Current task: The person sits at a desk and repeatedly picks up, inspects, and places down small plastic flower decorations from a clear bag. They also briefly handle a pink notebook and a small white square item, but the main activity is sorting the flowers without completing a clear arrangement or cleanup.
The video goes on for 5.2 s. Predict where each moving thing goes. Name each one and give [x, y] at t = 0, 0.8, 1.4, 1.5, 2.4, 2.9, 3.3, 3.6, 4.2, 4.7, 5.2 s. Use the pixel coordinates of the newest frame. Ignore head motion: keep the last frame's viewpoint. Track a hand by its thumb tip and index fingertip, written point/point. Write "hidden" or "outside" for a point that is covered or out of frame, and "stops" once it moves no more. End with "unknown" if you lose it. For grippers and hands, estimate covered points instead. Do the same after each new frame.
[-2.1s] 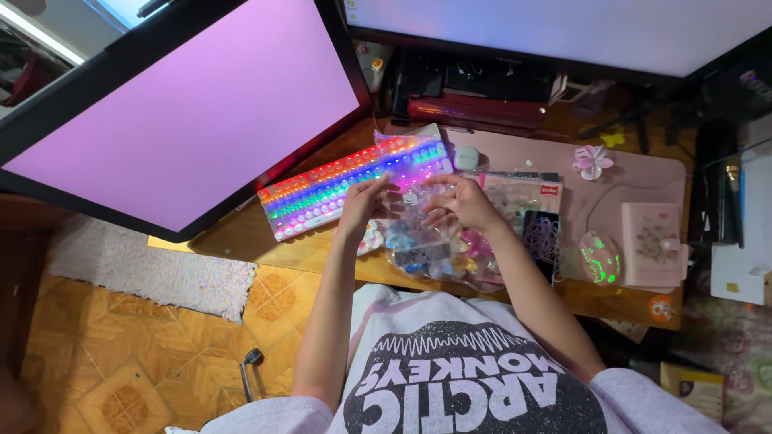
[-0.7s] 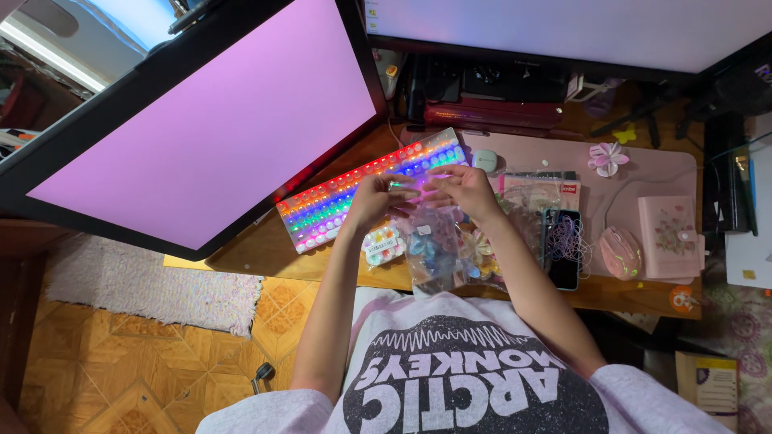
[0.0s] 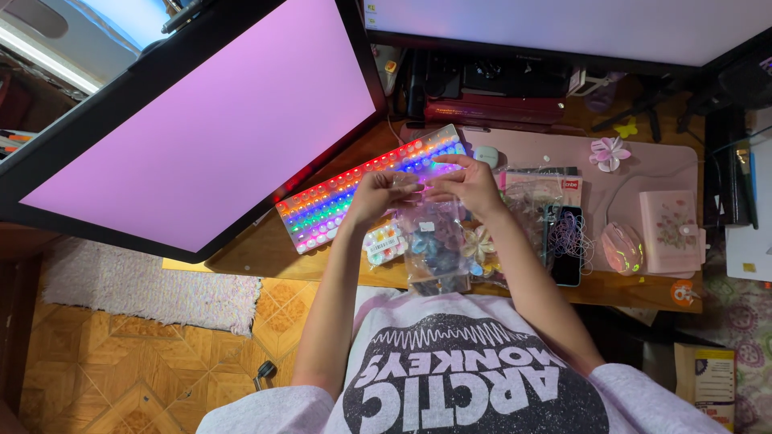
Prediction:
empty clear plastic bag: [432, 241] [425, 215] [430, 168] [426, 173] [426, 197] [425, 197] [426, 202] [425, 196] [430, 161] [437, 162] [439, 161]
left hand: [415, 189]/[418, 179] [403, 185]/[408, 190] [419, 186]/[418, 178] [423, 188]/[421, 181] [415, 198]/[418, 177] [410, 213]/[412, 158] [415, 218]/[420, 165] [417, 205]/[417, 187] [430, 194]/[425, 176] [426, 197]/[437, 185] [423, 192]/[434, 185]
right hand: [430, 186]/[434, 160] [438, 185]/[431, 183] [438, 182]/[446, 160] [440, 184]/[443, 166] [455, 186]/[440, 182] [432, 212]/[434, 187] [437, 187]/[439, 182] [438, 181]/[443, 172] [438, 183]/[445, 168] [440, 177]/[449, 160] [449, 180]/[447, 165]

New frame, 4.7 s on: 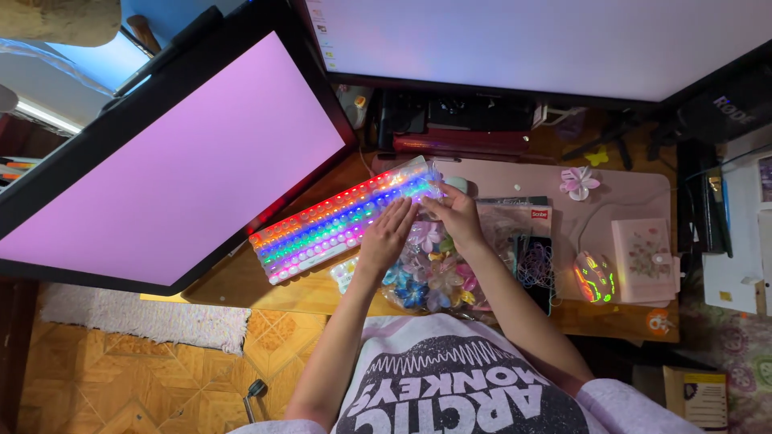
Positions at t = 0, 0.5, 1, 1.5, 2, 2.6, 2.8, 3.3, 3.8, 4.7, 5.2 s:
empty clear plastic bag: [417, 184] [419, 183] [406, 183] [408, 166] [464, 156] [545, 180] [525, 183] [533, 174] [536, 160] [422, 154] [399, 161]
left hand: [408, 219]/[418, 206] [404, 214]/[415, 207] [391, 209]/[392, 202] [312, 212]/[285, 188] [307, 225]/[295, 214] [348, 214]/[341, 203] [348, 213]/[341, 203] [345, 217]/[338, 206] [370, 218]/[365, 206] [380, 161]/[368, 152] [396, 168]/[384, 145]
right hand: [421, 199]/[430, 182] [429, 201]/[428, 187] [419, 196]/[416, 189] [419, 168]/[422, 175] [477, 163]/[491, 147] [555, 174]/[571, 172] [531, 182]/[543, 182] [549, 182]/[560, 171] [531, 196]/[546, 185] [508, 173]/[511, 158] [497, 194]/[503, 185]

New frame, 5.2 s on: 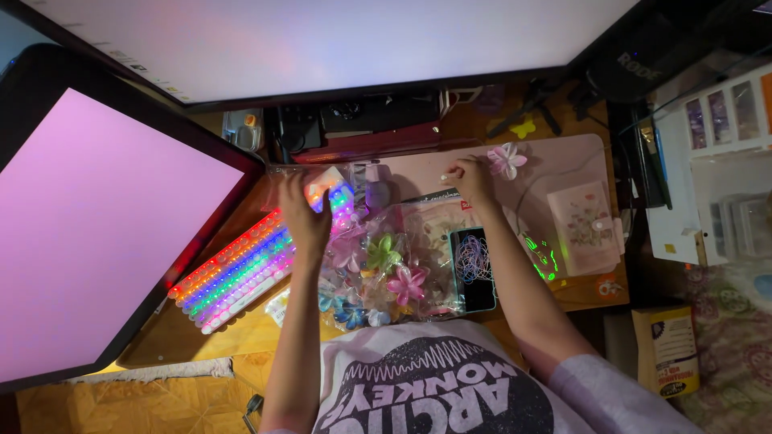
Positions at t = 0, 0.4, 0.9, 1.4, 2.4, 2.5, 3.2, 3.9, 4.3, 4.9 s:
tiny white scrap: [446, 176] [449, 175] [427, 191] [391, 219] hidden hidden hidden [163, 353] stops
left hand: [327, 190]/[306, 171] [352, 190]/[337, 168] [371, 179]/[387, 175] [360, 197]/[395, 190] [260, 269]/[268, 261] [235, 292]/[243, 285] [200, 318]/[210, 312] [350, 298]/[356, 276] [333, 316]/[325, 273] [386, 263]/[392, 229]
right hand: [445, 183]/[447, 172] [443, 178]/[445, 174] [431, 171]/[437, 168] [397, 206]/[387, 192] [302, 265]/[295, 258] [281, 277]/[274, 269] [272, 278]/[265, 268] [378, 244]/[377, 235] [391, 271]/[390, 224] [450, 251]/[451, 238]

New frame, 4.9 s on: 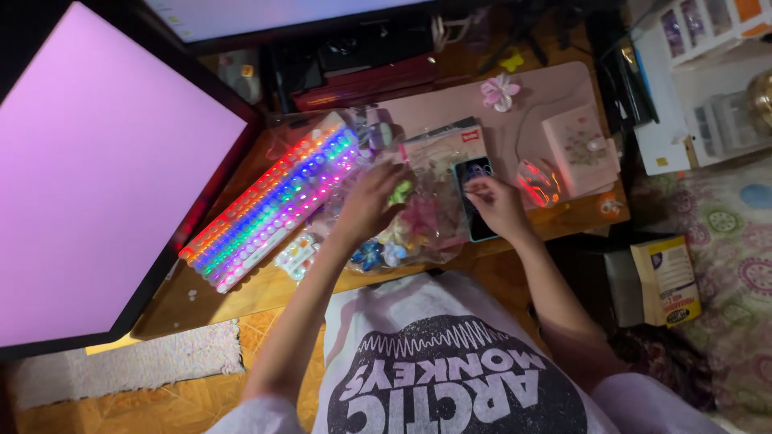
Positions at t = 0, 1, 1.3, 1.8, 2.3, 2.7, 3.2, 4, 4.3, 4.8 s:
clear bag of colorful plastic flowers: [398, 219] [377, 194] [413, 192] [405, 201] [402, 206] [399, 204] [391, 204] [404, 184] [399, 187] [402, 191]
left hand: [406, 209]/[410, 172] [361, 139]/[370, 122] [362, 155]/[362, 147] [342, 170]/[347, 159] [354, 152]/[342, 138] [313, 182]/[309, 178] [302, 193]/[297, 188] [362, 123]/[347, 93] [356, 127]/[350, 117] [361, 141]/[347, 128]
right hand: [468, 195]/[468, 181] [443, 223]/[446, 225] [481, 193]/[492, 199] [475, 158]/[480, 158] [484, 165]/[485, 168] [465, 195]/[465, 199] [474, 185]/[472, 191] [480, 143]/[500, 140] [476, 152]/[506, 123] [479, 158]/[485, 161]

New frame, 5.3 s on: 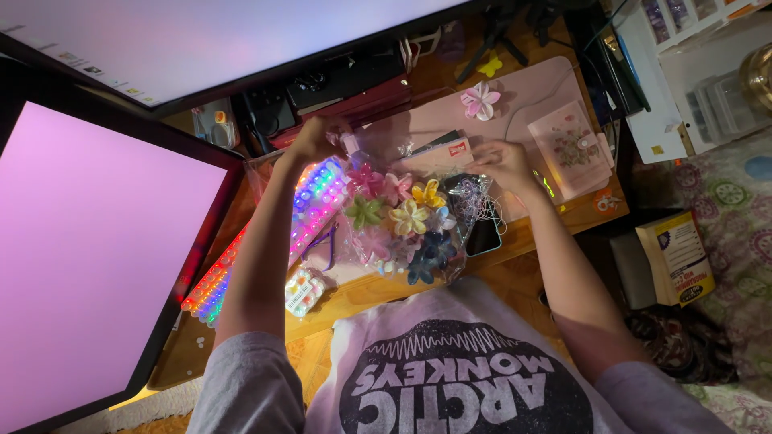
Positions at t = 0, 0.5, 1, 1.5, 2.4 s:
left hand: [351, 161]/[351, 134] [342, 155]/[350, 156] [344, 174]/[348, 166] [381, 172]/[355, 178] [376, 169]/[353, 170]
right hand: [467, 173]/[473, 153] [484, 178]/[479, 182] [480, 185]/[469, 193] [454, 187]/[465, 194] [431, 204]/[433, 171]

